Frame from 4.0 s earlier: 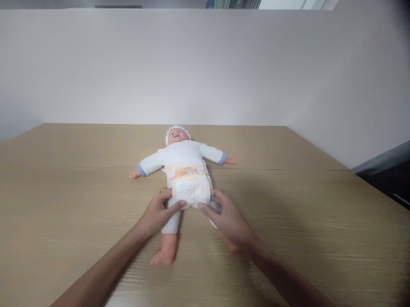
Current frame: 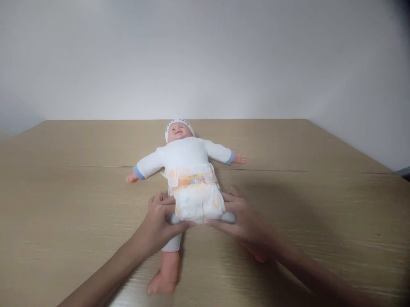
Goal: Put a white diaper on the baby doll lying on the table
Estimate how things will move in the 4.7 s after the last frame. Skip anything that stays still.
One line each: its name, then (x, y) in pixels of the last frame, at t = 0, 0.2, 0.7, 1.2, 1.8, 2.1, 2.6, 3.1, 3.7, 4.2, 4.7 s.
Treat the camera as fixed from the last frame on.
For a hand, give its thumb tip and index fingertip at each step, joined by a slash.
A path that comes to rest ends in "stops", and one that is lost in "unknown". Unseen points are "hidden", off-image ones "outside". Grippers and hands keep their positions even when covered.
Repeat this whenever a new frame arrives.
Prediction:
baby doll in white outfit: (189, 173) (189, 173) (189, 173) (189, 173) (189, 173) (189, 173) (189, 173) (189, 173) (188, 169) (188, 171) (198, 187)
white diaper with orange print: (196, 196) (196, 196) (195, 195) (195, 195) (196, 196) (196, 194) (195, 194) (194, 194) (194, 194) (195, 196) (212, 223)
left hand: (196, 223)/(195, 220) (193, 220)/(191, 219) (196, 219)/(192, 220) (194, 220)/(189, 216) (191, 213)/(189, 217) (192, 212)/(188, 210) (182, 203)/(179, 208) (160, 206)/(157, 208) (151, 164)/(143, 155) (162, 163)/(156, 162) (162, 166)/(162, 163)

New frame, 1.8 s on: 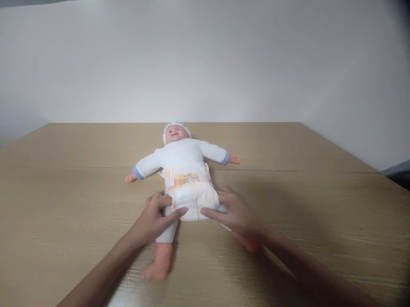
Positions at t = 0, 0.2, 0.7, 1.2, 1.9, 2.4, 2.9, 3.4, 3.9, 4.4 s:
baby doll in white outfit: (186, 172) (186, 172) (186, 172) (186, 172) (185, 169) (185, 171) (193, 184) hidden outside outside
white diaper with orange print: (192, 194) (192, 193) (191, 192) (190, 192) (190, 192) (191, 194) (204, 216) outside outside outside
left hand: (187, 209)/(185, 214) (188, 208)/(184, 207) (178, 199)/(176, 205) (157, 202)/(155, 205) (150, 164)/(142, 156) (161, 163)/(154, 163) (160, 165)/(160, 163) outside unknown
right hand: (201, 208)/(205, 213) (201, 208)/(205, 208) (206, 196)/(208, 201) (229, 205)/(228, 202) (221, 164)/(225, 151) (211, 164)/(212, 158) (214, 158)/(211, 153) unknown

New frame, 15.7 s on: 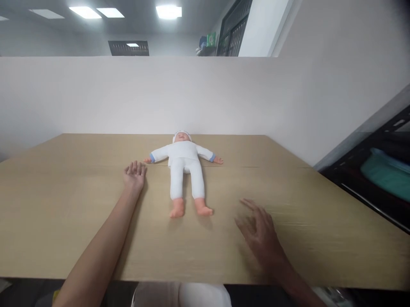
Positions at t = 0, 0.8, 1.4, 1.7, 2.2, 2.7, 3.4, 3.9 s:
white diaper with orange print: hidden outside outside outside (185, 233) (187, 220) (192, 221) (195, 225)
left hand: (130, 167)/(132, 162) outside/(143, 305) outside/(156, 306) (172, 235)/(167, 225) (191, 177)/(186, 178) (187, 176)/(183, 177) (172, 172)/(181, 172) (176, 196)/(194, 195)
right hand: (238, 216)/(241, 202) outside outside (225, 239)/(214, 246) (197, 198)/(206, 169) (193, 186)/(193, 186) (190, 184)/(196, 191) (198, 189)/(201, 196)

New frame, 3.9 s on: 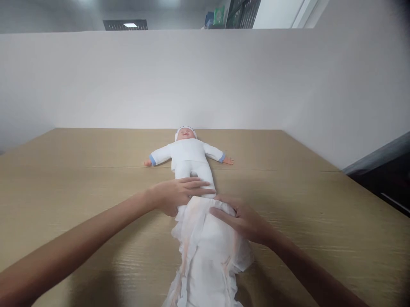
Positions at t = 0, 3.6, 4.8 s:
white diaper with orange print: (208, 256) hidden (191, 208)
left hand: (182, 209)/(203, 208) (190, 194)/(194, 182) (183, 220)/(194, 209)

